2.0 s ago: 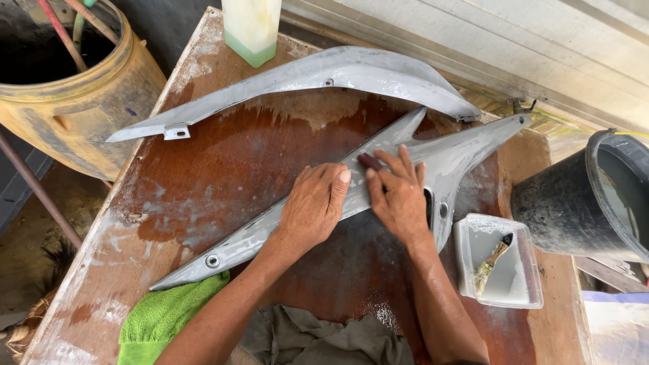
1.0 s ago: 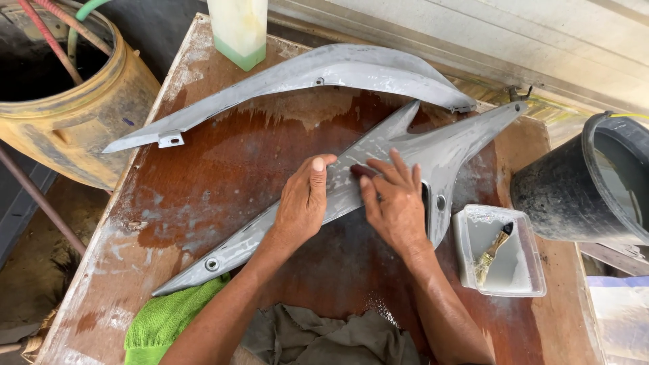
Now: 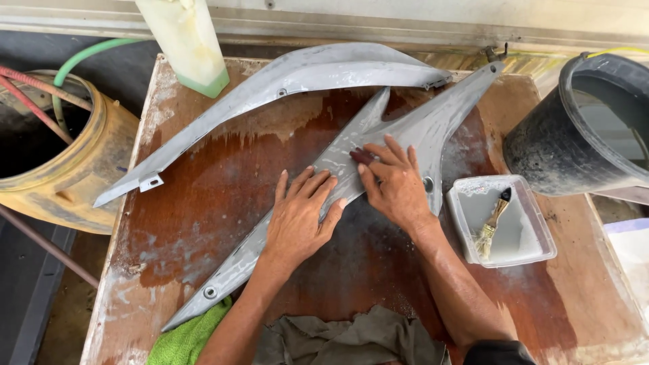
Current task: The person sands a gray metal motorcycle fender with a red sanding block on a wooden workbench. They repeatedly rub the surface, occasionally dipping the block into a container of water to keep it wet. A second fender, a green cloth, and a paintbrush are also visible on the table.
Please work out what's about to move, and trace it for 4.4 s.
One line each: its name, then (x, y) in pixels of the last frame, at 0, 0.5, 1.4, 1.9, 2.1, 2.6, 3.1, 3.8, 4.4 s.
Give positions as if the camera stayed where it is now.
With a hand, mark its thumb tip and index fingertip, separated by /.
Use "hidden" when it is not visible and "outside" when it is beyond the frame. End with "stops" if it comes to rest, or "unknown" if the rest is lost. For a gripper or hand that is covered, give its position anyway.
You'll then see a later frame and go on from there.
red sanding block: (362, 156) (344, 174) (358, 169) (377, 155) (351, 175) (350, 168) (343, 168) stops
left hand: (343, 203)/(333, 180) (327, 195)/(330, 184) (324, 196)/(323, 182) (328, 199)/(326, 182) (332, 203)/(328, 182) (332, 203)/(326, 181) stops
right hand: (360, 167)/(367, 178) (346, 183)/(345, 187) (359, 176)/(364, 188) (377, 161)/(381, 178) (349, 181)/(355, 194) (349, 178)/(354, 189) (343, 176)/(347, 187) (339, 177)/(342, 180) (343, 176)/(347, 184)

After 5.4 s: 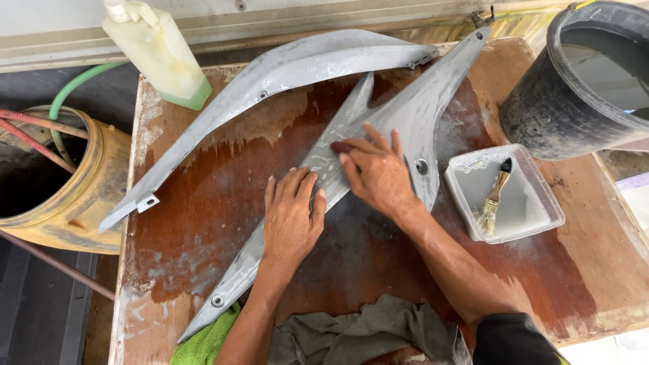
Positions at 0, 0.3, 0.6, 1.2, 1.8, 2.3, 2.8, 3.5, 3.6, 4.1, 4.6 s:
red sanding block: (342, 147) (335, 157) (352, 144) (330, 164) (301, 193) (295, 197) (298, 184) (293, 191) (310, 168) (314, 172) (347, 146)
left hand: (320, 193)/(314, 176) (321, 192)/(313, 175) (322, 192)/(315, 175) (273, 172)/(295, 159) (231, 179)/(283, 160) (228, 181)/(280, 162) (232, 181)/(282, 162) (234, 181)/(283, 163) (236, 181)/(283, 164) (288, 181)/(287, 163) (326, 190)/(315, 170)
right hand: (343, 156)/(349, 166) (338, 164)/(342, 173) (351, 151)/(357, 163) (329, 174)/(336, 183) (303, 205)/(310, 207) (297, 207)/(302, 212) (300, 195)/(307, 197) (293, 199)/(300, 203) (310, 180)/(317, 184) (314, 184)/(325, 191) (344, 158)/(349, 162)

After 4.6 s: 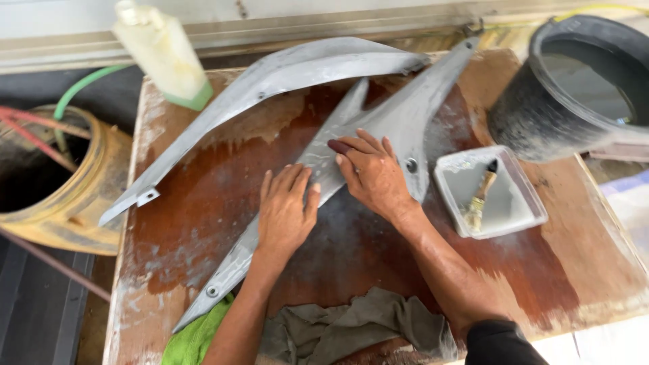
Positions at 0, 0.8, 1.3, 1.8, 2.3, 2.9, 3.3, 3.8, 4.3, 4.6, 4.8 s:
red sanding block: (339, 147) hidden hidden hidden (360, 140) (291, 171) (290, 173) (284, 170) (290, 160) (310, 141) (316, 147)
gray forked motorcycle fender panel: (322, 166) (313, 161) (313, 161) (313, 161) (313, 178) stops
left hand: (317, 189)/(308, 169) (459, 197)/(460, 179) (463, 197)/(451, 187) (462, 195)/(450, 186) (370, 162)/(348, 139) (308, 194)/(279, 170) (306, 195)/(278, 171) (308, 193)/(276, 173) (308, 193)/(276, 175) (305, 194)/(281, 173) (305, 197)/(286, 172)
right hand: (336, 158)/(340, 163) (461, 163)/(462, 160) (470, 183)/(466, 178) (465, 186)/(473, 195) (361, 150)/(353, 148) (292, 183)/(289, 175) (292, 184)/(286, 172) (288, 177)/(286, 169) (293, 169)/(288, 159) (313, 145)/(309, 139) (315, 150)/(316, 145)

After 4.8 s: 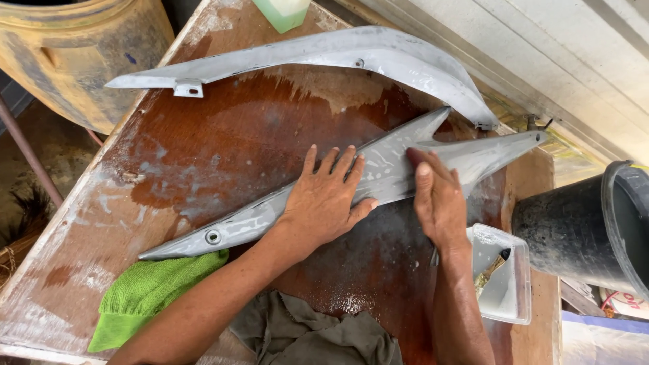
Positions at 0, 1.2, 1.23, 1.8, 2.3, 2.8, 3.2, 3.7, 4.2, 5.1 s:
red sanding block: (416, 157) (437, 163) (436, 164) (382, 183) (389, 182) (407, 175) (410, 168) (416, 163) (399, 166) (414, 150)
gray forked motorcycle fender panel: (365, 176) (370, 163) (370, 163) (360, 162) (355, 160) (354, 164) (358, 165) (360, 166) (360, 176) (362, 179)
left hand: (371, 200)/(358, 160) (376, 211)/(363, 159) (375, 211)/(362, 160) (362, 214)/(360, 160) (361, 214)/(359, 161) (365, 216)/(358, 164) (365, 215)/(360, 163) (364, 212)/(362, 160) (366, 216)/(369, 161) (366, 207)/(356, 152)
right hand: (426, 163)/(407, 152) (433, 169)/(429, 184) (429, 172)/(425, 186) (381, 198)/(376, 189) (381, 202)/(383, 185) (401, 187)/(396, 181) (406, 181)/(400, 171) (413, 175)/(404, 169) (397, 183)/(391, 175) (416, 160)/(404, 150)

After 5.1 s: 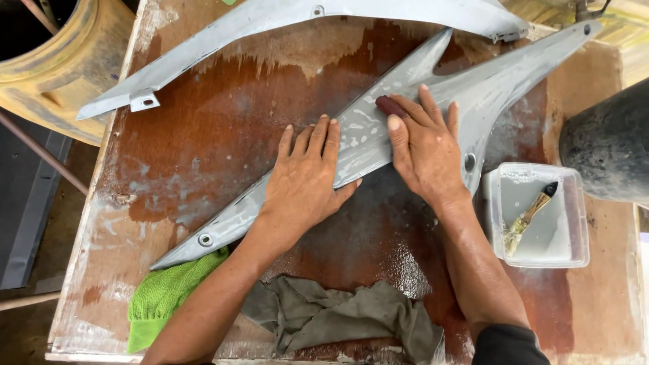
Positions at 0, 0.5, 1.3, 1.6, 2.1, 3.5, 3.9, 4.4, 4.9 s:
red sanding block: (389, 106) (392, 95) (378, 94) (368, 105) (363, 137) (292, 194) (279, 196) (288, 214) (277, 224)
gray forked motorcycle fender panel: (357, 148) (357, 147) (359, 142) (358, 143) (357, 149) (338, 161) (330, 164) stops
left hand: (355, 181)/(329, 124) (357, 185)/(334, 124) (358, 184)/(337, 126) (358, 184)/(337, 126) (368, 183)/(340, 128) (226, 140)/(270, 156) (215, 142)/(267, 157) stops
right hand: (390, 120)/(382, 108) (389, 107)/(386, 101) (389, 98)/(378, 96) (378, 115)/(367, 107) (361, 155)/(354, 133) (290, 206)/(287, 198) (278, 211)/(278, 197) (288, 230)/(287, 211) (278, 247)/(267, 215)

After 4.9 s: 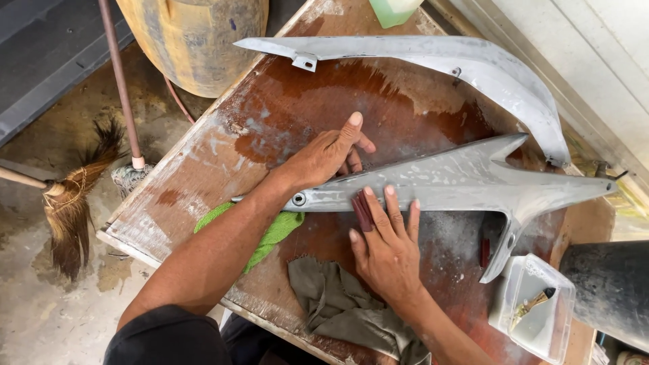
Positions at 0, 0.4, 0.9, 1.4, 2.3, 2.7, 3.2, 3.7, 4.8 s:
red sanding block: (362, 211) (344, 215) (370, 206) (339, 209) (433, 206) (454, 197) (455, 193) (457, 197) (514, 205)
gray forked motorcycle fender panel: (427, 185) (425, 184) (426, 183) (425, 183) (430, 186) (426, 177) (431, 164) (427, 164) (433, 169)
left hand: (352, 117)/(367, 154) (348, 118)/(365, 153) (347, 117)/(370, 153) (347, 117)/(365, 153) (374, 149)/(370, 163) (379, 179)/(394, 161) (413, 205)/(438, 169) (418, 207)/(438, 170) (427, 208)/(436, 175)
right hand: (352, 230)/(356, 199) (333, 236)/(339, 204) (357, 231)/(373, 192) (326, 235)/(335, 196) (408, 226)/(430, 194) (429, 214)/(453, 188) (428, 211)/(453, 185) (423, 213)/(459, 188) (493, 215)/(509, 198)

